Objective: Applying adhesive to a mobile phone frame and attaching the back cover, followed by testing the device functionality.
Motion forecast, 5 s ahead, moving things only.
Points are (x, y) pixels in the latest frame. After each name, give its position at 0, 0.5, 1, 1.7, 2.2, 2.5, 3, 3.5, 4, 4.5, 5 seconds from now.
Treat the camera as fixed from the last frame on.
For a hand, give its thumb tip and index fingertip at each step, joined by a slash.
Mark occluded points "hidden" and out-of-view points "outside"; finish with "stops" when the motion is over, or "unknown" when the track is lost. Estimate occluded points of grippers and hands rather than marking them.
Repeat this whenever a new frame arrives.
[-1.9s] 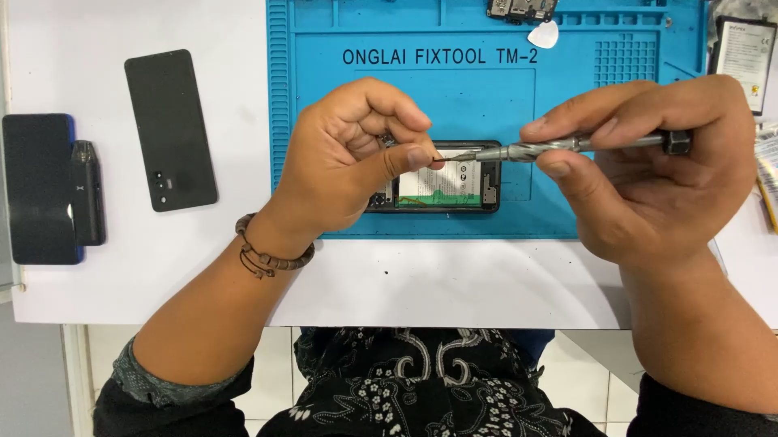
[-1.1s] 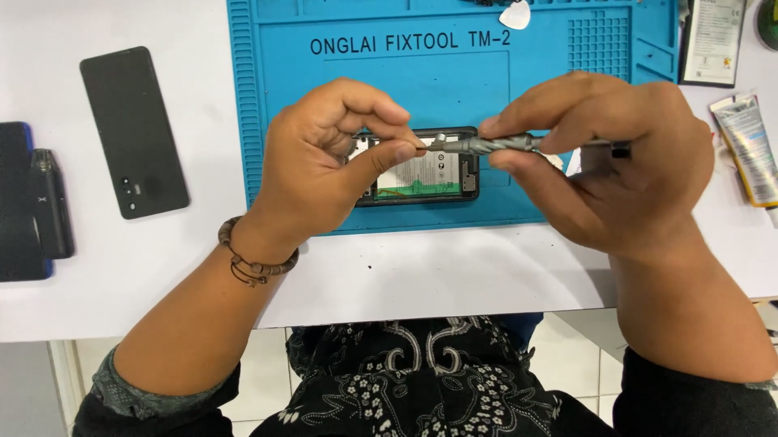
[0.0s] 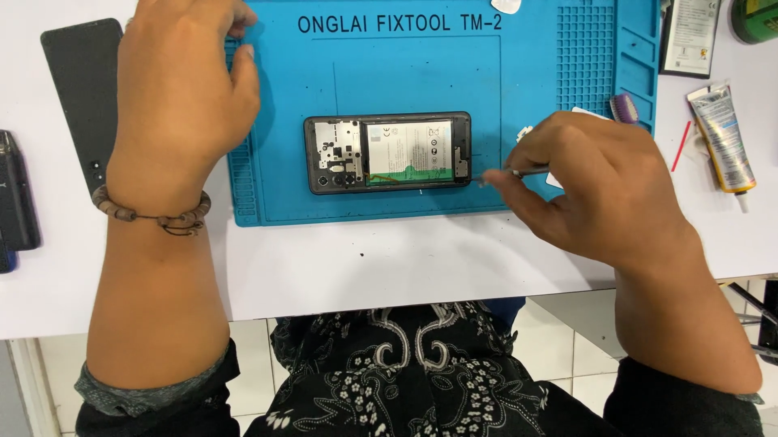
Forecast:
silver precision screwdriver: (515, 174) (501, 180) (516, 173) (523, 176) (597, 141) (554, 139) (532, 148) (528, 172) (514, 181) (502, 174) (496, 174)
left hand: (237, 45)/(243, 29) (243, 49)/(250, 45) (231, 58)/(239, 79) (252, 55)/(250, 59) (397, 114)/(387, 86) (403, 137)/(391, 98) (413, 128)/(391, 89) (360, 75)/(352, 7) (359, 72)/(357, 28) (336, 49)/(332, 24) (329, 34)/(328, 22)
right hand: (492, 168)/(531, 168) (481, 188)/(512, 156) (489, 161)/(520, 160) (484, 173)/(527, 164) (567, 127)/(644, 129) (537, 130)/(619, 126) (499, 158)/(575, 157) (504, 172)/(543, 157) (466, 187)/(521, 172) (495, 176)/(502, 158) (463, 161)/(503, 161)

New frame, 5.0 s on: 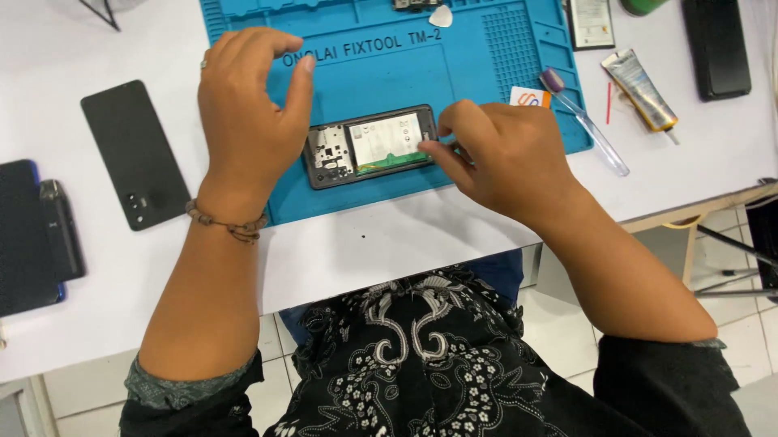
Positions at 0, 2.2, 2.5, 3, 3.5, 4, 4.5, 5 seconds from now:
silver precision screwdriver: (452, 146) (438, 78) stops
adhesive tube: (639, 91) hidden (394, 169) (379, 103) (292, 109) (286, 97) (293, 78) (309, 70)
white adhesive cap with pin: (672, 137) hidden hidden (258, 225) (270, 256) stops
left hand: (304, 57)/(302, 50) (278, 145)/(253, 107) (344, 224)/(345, 211) (259, 224)/(264, 230) (272, 252)/(268, 259) stops

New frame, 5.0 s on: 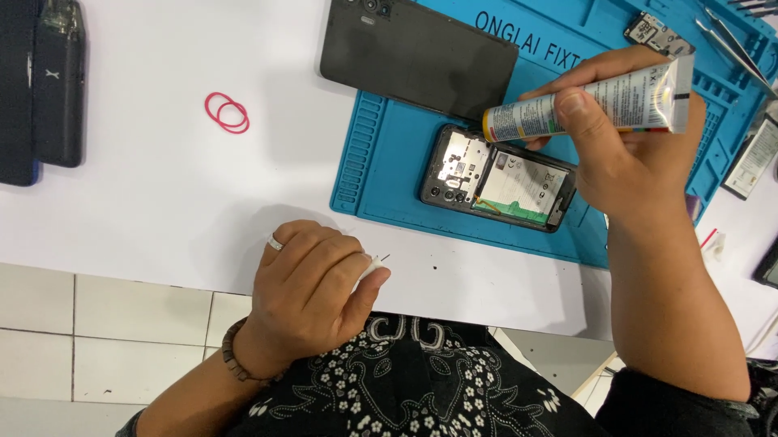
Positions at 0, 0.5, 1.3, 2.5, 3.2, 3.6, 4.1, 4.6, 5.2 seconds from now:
adhesive tube: (586, 107) (613, 121) (653, 148) (690, 191) (669, 236) (658, 245) (648, 237) (625, 225) (600, 214)
right hand: (570, 95)/(564, 83) (598, 106)/(591, 97) (640, 130)/(633, 124) (688, 170)/(685, 165) (664, 217)/(656, 211) (651, 229)/(648, 221) (635, 219)/(631, 210) (612, 208)/(609, 199) (585, 200)/(581, 185)

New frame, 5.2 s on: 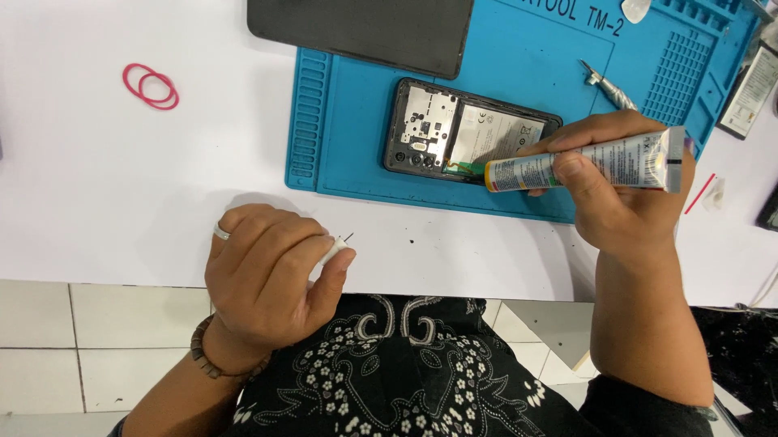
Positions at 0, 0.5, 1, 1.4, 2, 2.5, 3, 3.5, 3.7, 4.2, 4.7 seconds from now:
adhesive tube: (583, 166) (554, 156) (519, 143) (501, 130) (586, 114) (577, 196) (509, 174) (501, 183) (532, 188) (543, 218) (545, 223)
white adhesive cap with pin: (333, 250) (336, 253) (334, 254) (334, 256) (329, 239) (418, 218) (282, 227) (285, 226) (299, 230) (413, 236) (424, 248)
left hand: (345, 249)/(327, 246) (342, 252)/(325, 254) (338, 256)/(321, 257) (336, 257)/(318, 259) (326, 239)/(317, 233) (411, 231)/(416, 216) (275, 234)/(270, 226) (283, 230)/(278, 224) (298, 234)/(292, 227) (406, 242)/(414, 233) (418, 257)/(426, 244)
right hand: (565, 153)/(560, 138) (533, 145)/(529, 129) (492, 137)/(488, 119) (471, 124)/(471, 103) (568, 96)/(558, 84) (567, 219)/(573, 173) (472, 172)/(495, 149) (468, 182)/(487, 158) (498, 186)/(514, 164) (545, 237)/(534, 193) (548, 245)/(537, 200)

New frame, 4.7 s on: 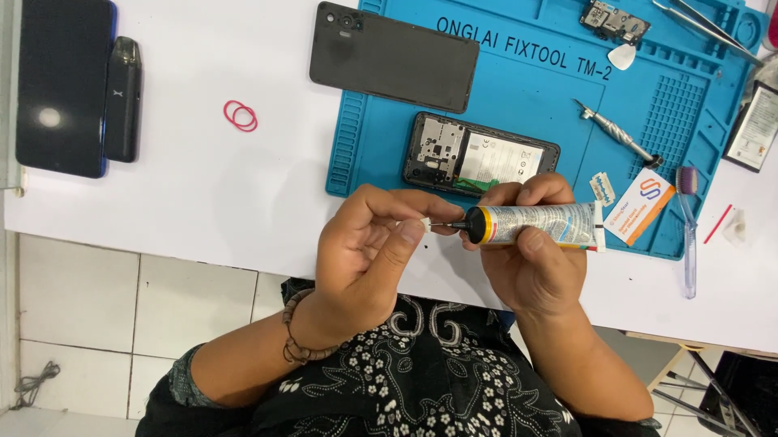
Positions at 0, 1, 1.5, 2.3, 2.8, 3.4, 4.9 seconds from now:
adhesive tube: (535, 225) (598, 232) (572, 20) (479, 48) stops
white adhesive cap with pin: (419, 225) (474, 218) (500, 167) (538, 93) stops
black phone back cover: (394, 57) (394, 57) (394, 57) (566, 165) (517, 167) (475, 156) (470, 156)
left hand: (412, 227)/(420, 220) (453, 214)/(441, 228) (349, 102)/outside (516, 129)/(564, 176) (399, 125)/(431, 72) (397, 154)/(430, 132) (429, 177)/(433, 148)
right hand: (525, 234)/(524, 203) (565, 243)/(570, 204) (524, 39)/(574, 17) (640, 179)/(544, 173) (533, 213)/(533, 161) (490, 194)/(487, 154) (478, 182)/(489, 140)

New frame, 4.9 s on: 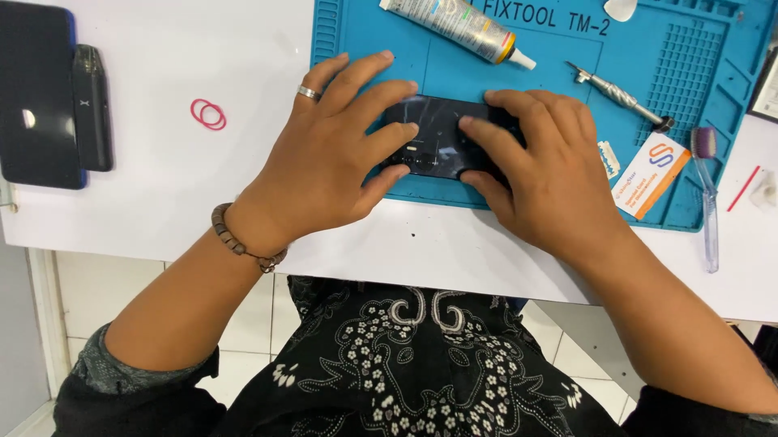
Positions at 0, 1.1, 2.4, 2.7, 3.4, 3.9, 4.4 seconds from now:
black phone back cover: (452, 138) (474, 210) (481, 237) (488, 235) (475, 225) (517, 201) (508, 209)
smartphone body: (452, 141) (488, 204) (514, 238) (525, 230) (488, 219) (542, 200) (533, 209)
left hand: (409, 165)/(409, 134) (433, 215)/(427, 193) (523, 256)/(509, 209) (522, 248)/(506, 211) (469, 243)/(468, 205) (492, 223)/(491, 191) (474, 235)/(460, 219)
right hand: (462, 166)/(469, 120) (525, 202)/(575, 176) (514, 259)/(517, 222) (589, 252)/(538, 220) (583, 233)/(527, 145) (547, 213)/(650, 127) (592, 204)/(637, 175)

